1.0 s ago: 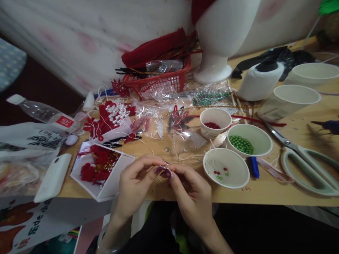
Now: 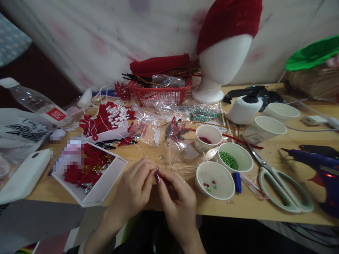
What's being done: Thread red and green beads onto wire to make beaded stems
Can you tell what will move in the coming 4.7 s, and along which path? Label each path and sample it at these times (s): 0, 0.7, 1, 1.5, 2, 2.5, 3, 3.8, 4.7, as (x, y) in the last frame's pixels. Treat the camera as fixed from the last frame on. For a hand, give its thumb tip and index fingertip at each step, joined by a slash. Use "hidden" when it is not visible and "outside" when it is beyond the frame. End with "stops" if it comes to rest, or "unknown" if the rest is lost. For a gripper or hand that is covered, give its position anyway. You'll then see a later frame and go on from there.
short white bead strand: (157, 172) (155, 173) (155, 175) (156, 176) (153, 177) (154, 177) (152, 181) (156, 179) (157, 181)
left hand: (152, 170)/(158, 174) (151, 172)/(156, 176) (146, 169)/(152, 174) (84, 166)/(74, 182) (149, 173)/(155, 181) (147, 166)/(144, 187) (152, 167)/(141, 194) (152, 169)/(153, 175) (156, 176)/(155, 178)
right hand: (160, 180)/(155, 173) (160, 180)/(154, 177) (160, 182)/(154, 178) (162, 180)/(157, 178) (160, 187)/(153, 183) (161, 188)/(153, 185) (159, 191)/(150, 187) (162, 191)/(156, 186) (162, 187)/(156, 184)

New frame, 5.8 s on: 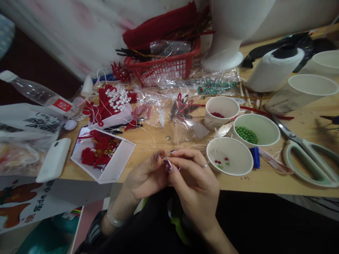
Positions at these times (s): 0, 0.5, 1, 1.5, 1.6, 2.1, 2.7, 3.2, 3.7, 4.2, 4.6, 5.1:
short white bead strand: (166, 159) (167, 159) (167, 159) (166, 160) (165, 161) (163, 158) (162, 161) (155, 160) (159, 160) stops
left hand: (162, 159)/(162, 155) (165, 158)/(165, 155) (166, 158)/(164, 156) (164, 161)/(165, 160) (162, 161)/(166, 159) (158, 159)/(163, 157) (153, 161)/(163, 160) (124, 148)/(130, 156) (148, 155)/(154, 156) (154, 158)/(158, 162) (150, 148)/(151, 157) (151, 150)/(151, 156)
right hand: (172, 164)/(165, 160) (172, 163)/(167, 161) (170, 163)/(165, 161) (171, 163)/(160, 160) (171, 163)/(161, 161) (169, 162)/(161, 162) (164, 162)/(157, 162) (164, 165)/(158, 165) (164, 168)/(163, 171) (167, 162)/(162, 160) (166, 155)/(152, 165) (162, 162)/(151, 174)

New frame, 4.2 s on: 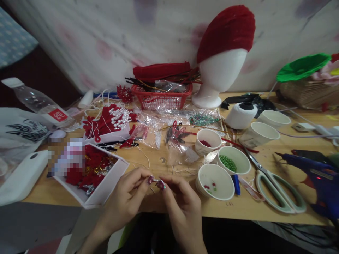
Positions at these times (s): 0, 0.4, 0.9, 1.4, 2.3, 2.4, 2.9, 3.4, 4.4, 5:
left hand: (150, 180)/(154, 185) (149, 170)/(147, 178) (148, 171)/(147, 178) (151, 171)/(145, 186) (153, 176)/(149, 184) (153, 175)/(149, 183) (154, 176)/(149, 184) (153, 177)/(149, 186) stops
right hand: (163, 185)/(158, 182) (163, 178)/(148, 187) (159, 185)/(148, 197) (167, 179)/(160, 190) (165, 183)/(159, 196) (165, 185)/(159, 196) (164, 185)/(159, 196) (164, 182)/(159, 196) (161, 185)/(155, 195) (160, 185)/(153, 194)

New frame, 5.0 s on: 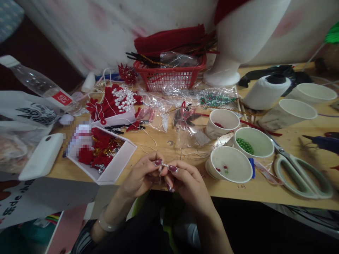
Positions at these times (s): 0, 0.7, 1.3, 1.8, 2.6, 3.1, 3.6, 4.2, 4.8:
short white bead strand: (165, 165) (164, 167) (166, 167) (168, 166) (225, 164) (217, 159) (219, 161) (219, 161) hidden
left hand: (163, 160)/(159, 168) (165, 164)/(160, 172) (167, 165)/(162, 173) (164, 163)/(162, 170) (234, 166)/(226, 173) (214, 159)/(221, 158) (204, 158)/(217, 149) (167, 104)/(175, 104) (172, 114)/(181, 114)
right hand: (169, 165)/(162, 174) (168, 167)/(165, 180) (168, 163)/(169, 182) (178, 161)/(170, 180) (180, 164)/(171, 163) (175, 164)/(169, 152) (174, 165)/(166, 161) (168, 165)/(178, 185) (167, 163)/(177, 183)

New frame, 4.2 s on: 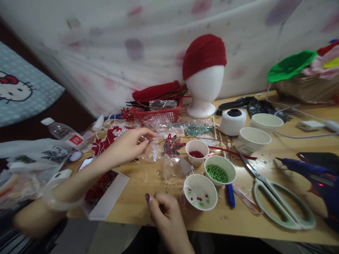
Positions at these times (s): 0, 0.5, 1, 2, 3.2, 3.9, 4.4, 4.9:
short white bead strand: hidden hidden hidden (151, 135) (140, 191) (164, 188) (161, 189) (154, 189)
left hand: (147, 142)/(155, 140) (158, 146)/(166, 145) (168, 151)/(170, 151) (147, 132)/(147, 133) (133, 162)/(139, 163) (166, 183)/(161, 194) (167, 184)/(155, 196) (155, 177)/(135, 175)
right hand: (148, 195)/(157, 216) (147, 194)/(157, 215) (147, 194)/(156, 216) (153, 198)/(153, 216) (142, 200)/(137, 207) (154, 191)/(154, 199) stops

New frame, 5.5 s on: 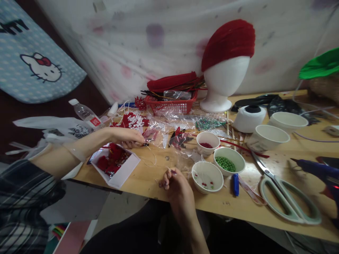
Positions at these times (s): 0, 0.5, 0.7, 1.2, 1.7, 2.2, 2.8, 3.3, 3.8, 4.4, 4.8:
left hand: (148, 145)/(133, 144) (125, 146)/(124, 157) (127, 146)/(127, 157) (127, 149)/(129, 154) (166, 169)/(170, 167) (164, 166)/(162, 169) (120, 150)/(121, 153) (162, 171)/(170, 167) (159, 166)/(163, 171) (151, 130)/(152, 134) (199, 137)/(207, 137)
right hand: (171, 171)/(169, 179) (166, 169)/(161, 170) (165, 169)/(160, 169) (164, 168)/(160, 167) (165, 168)/(164, 177) (165, 168)/(163, 178) (165, 167)/(162, 172) (162, 170)/(162, 163) (167, 167)/(166, 163) (169, 166)/(166, 167) (166, 167)/(164, 167)

